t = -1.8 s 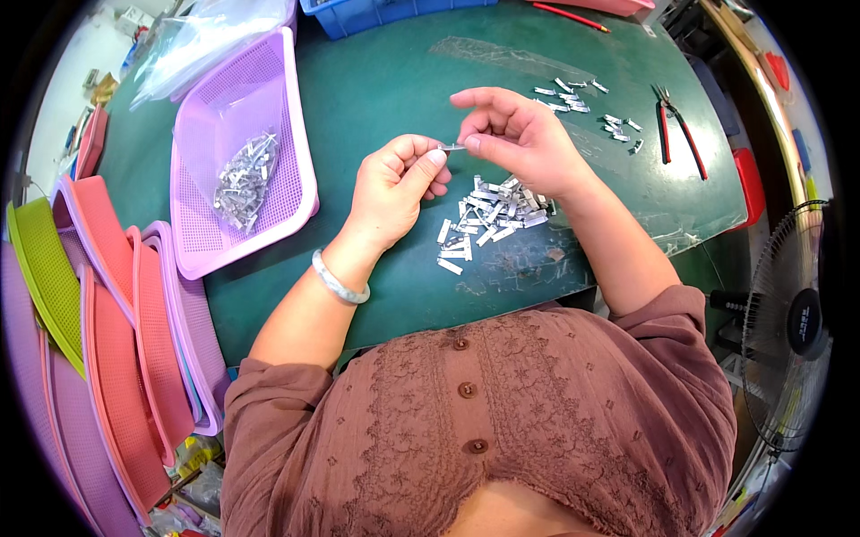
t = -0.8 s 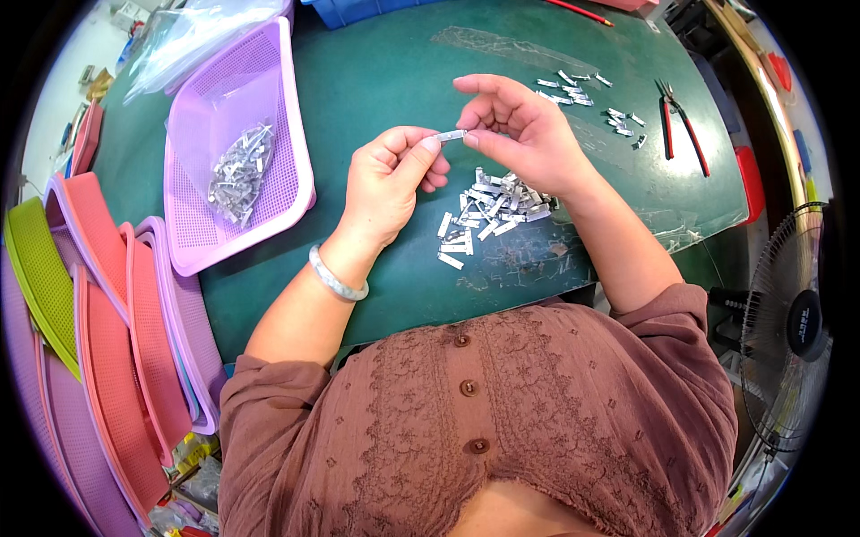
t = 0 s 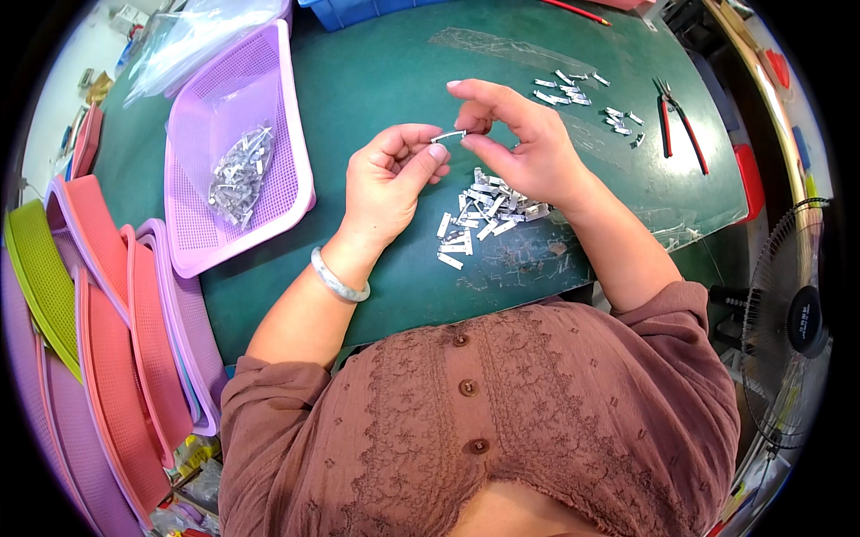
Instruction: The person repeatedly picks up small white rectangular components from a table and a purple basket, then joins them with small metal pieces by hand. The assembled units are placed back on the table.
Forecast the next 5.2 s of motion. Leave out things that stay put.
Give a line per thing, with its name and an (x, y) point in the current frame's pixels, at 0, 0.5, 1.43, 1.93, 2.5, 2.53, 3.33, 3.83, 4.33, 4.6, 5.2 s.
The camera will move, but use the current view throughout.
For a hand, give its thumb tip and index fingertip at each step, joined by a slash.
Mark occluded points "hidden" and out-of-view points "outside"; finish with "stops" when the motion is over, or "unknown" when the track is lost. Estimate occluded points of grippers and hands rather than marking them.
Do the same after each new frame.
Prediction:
small white metal clip: (449, 134) (419, 150) (432, 197) (432, 198) (423, 186) (421, 185) (418, 181) (418, 178) (418, 179) (418, 180) hidden
small white metal clip: hidden hidden (451, 156) (451, 166) (446, 153) (446, 152) (449, 143) (449, 137) stops
left hand: (437, 148)/(440, 136) (410, 140)/(424, 129) (450, 159)/(463, 162) (444, 154)/(459, 173) (428, 137)/(450, 161) (426, 135)/(448, 158) (430, 144)/(442, 155) (426, 140)/(439, 150) (425, 139)/(438, 151) (426, 140)/(439, 149) (433, 144)/(443, 137)
right hand: (472, 138)/(453, 86) (491, 163)/(449, 140) (466, 145)/(437, 106) (467, 151)/(436, 112) (466, 143)/(447, 104) (466, 140)/(448, 103) (468, 133)/(453, 100) (469, 134)/(453, 99) stops

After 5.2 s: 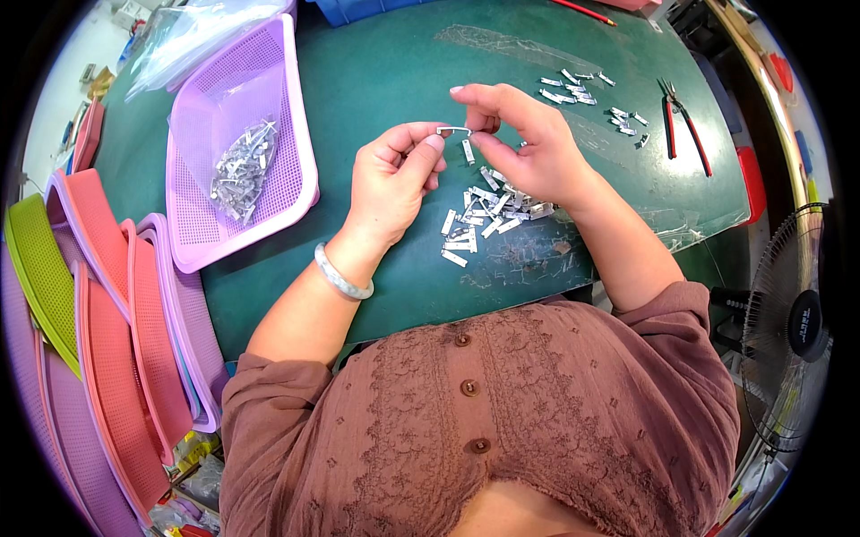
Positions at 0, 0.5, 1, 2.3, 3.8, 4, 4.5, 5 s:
small white metal clip: (454, 129) (453, 130) (452, 130) (434, 129) hidden hidden hidden hidden
small white metal clip: (469, 152) (469, 152) (469, 152) (469, 152) (465, 156) (461, 150) (458, 135) (459, 136)
left hand: (439, 140)/(449, 134) (443, 143)/(445, 130) (437, 143)/(434, 124) (420, 136)/(426, 133) (447, 158)/(445, 153) (447, 153)/(445, 147) (449, 149)/(449, 146) unknown
right hand: (480, 135)/(459, 96) (482, 134)/(460, 97) (481, 133)/(459, 99) (480, 140)/(458, 92) (483, 153)/(451, 108) (480, 149)/(453, 100) (480, 134)/(465, 80) (481, 135)/(463, 80)

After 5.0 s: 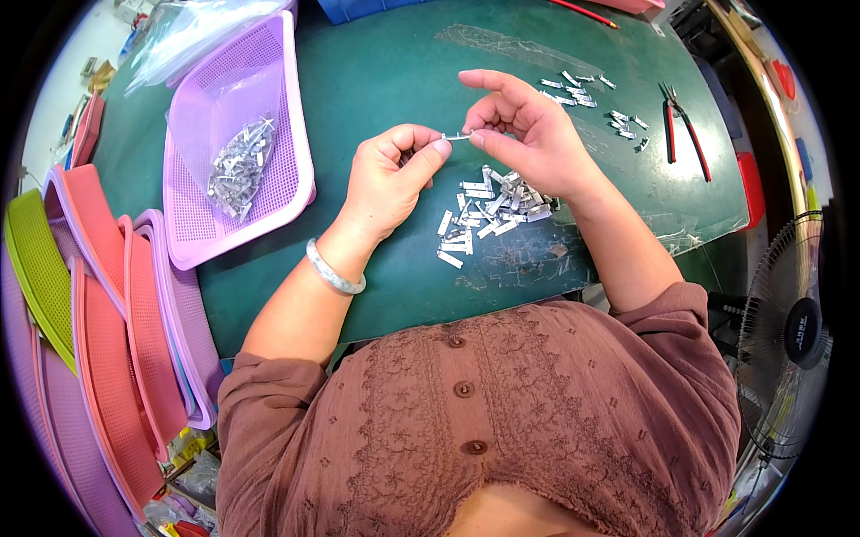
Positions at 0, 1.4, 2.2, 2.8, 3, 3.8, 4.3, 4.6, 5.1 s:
small white metal clip: (457, 137) (456, 136) (457, 133) (459, 139) (459, 139) (456, 137) (428, 139) (419, 145) hidden
right hand: (479, 137)/(462, 80) (481, 133)/(465, 79) (482, 132)/(464, 80) (485, 136)/(459, 93) (484, 138)/(457, 94) (480, 140)/(459, 95) (487, 155)/(455, 118) (488, 156)/(457, 128) (474, 147)/(447, 96)

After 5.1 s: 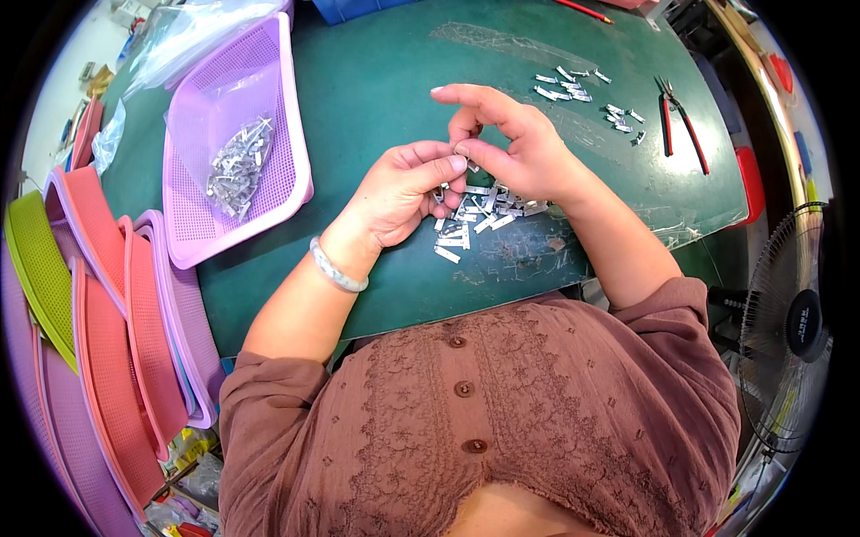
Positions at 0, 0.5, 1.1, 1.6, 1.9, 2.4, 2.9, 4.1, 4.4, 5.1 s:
small white metal clip: (460, 154) (442, 132) (456, 160) (451, 134) (451, 135) (453, 136) (451, 134) (452, 137) (414, 153) hidden
right hand: (469, 142)/(441, 92) (464, 135)/(450, 86) (467, 147)/(439, 96) (473, 126)/(458, 75) (473, 125)/(458, 74) (472, 124)/(457, 75) (473, 127)/(456, 83) (473, 140)/(451, 80) (479, 154)/(444, 122) (472, 147)/(436, 118)

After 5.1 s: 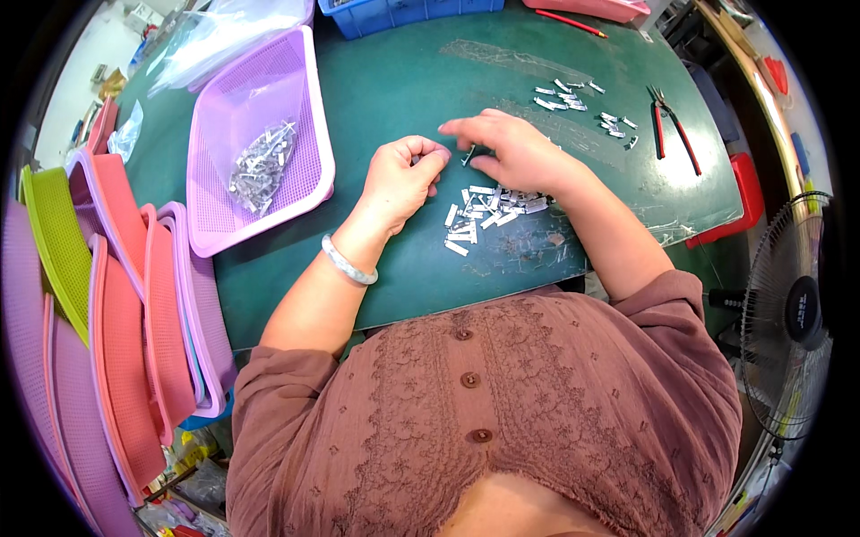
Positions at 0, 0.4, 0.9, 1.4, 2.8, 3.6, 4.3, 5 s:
small white metal clip: (469, 154) (458, 134) (455, 137) (454, 132) (450, 129) (443, 136) (440, 131) hidden
small white metal clip: hidden hidden hidden hidden hidden hidden (485, 153) (465, 144)
left hand: (447, 154)/(448, 158) (451, 152)/(464, 154) (450, 145)/(453, 154) (424, 134)/(446, 146) (438, 140)/(439, 137) (426, 135)/(433, 133) (423, 134)/(432, 125) (454, 151)/(463, 159)
right hand: (477, 152)/(445, 126) (467, 135)/(450, 92) (472, 133)/(456, 89) (475, 124)/(461, 89) (472, 137)/(460, 88) (501, 158)/(468, 135) (490, 138)/(469, 119) (468, 130)/(456, 109)

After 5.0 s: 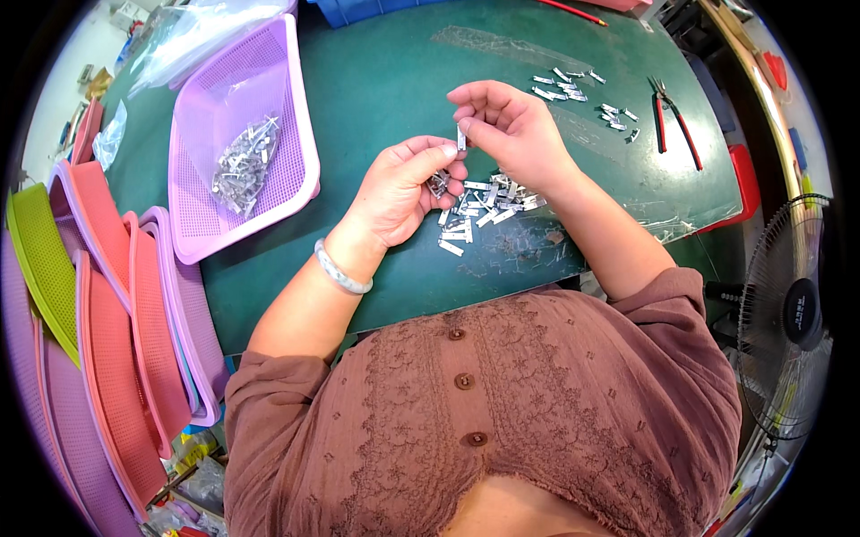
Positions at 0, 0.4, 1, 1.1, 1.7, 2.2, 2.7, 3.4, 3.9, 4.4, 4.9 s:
small white metal clip: (461, 137) (454, 136) (448, 132) (448, 133) (450, 126) (448, 132) (399, 145) hidden hidden hidden hidden
small white metal clip: hidden hidden hidden hidden hidden hidden hidden (447, 149) (443, 131) stops
small white metal clip: hidden hidden hidden hidden hidden hidden hidden (457, 165) (453, 148) (449, 161) (449, 161)
left hand: (448, 145)/(459, 153) (445, 142)/(451, 148) (428, 131)/(446, 141) (430, 132)/(443, 141) (437, 137)/(441, 130) (439, 142)/(438, 126) (391, 124)/(400, 123) (450, 156)/(456, 157) (442, 140)/(441, 128) (435, 131)/(441, 122) (427, 130)/(434, 121)
right hand: (464, 122)/(451, 100) (463, 126)/(452, 102) (466, 124)/(453, 95) (464, 129)/(452, 94) (465, 135)/(452, 85) (466, 140)/(449, 89) (467, 174)/(434, 147) (460, 145)/(436, 107) (458, 135)/(442, 96) (454, 137)/(448, 86) (462, 132)/(455, 84)

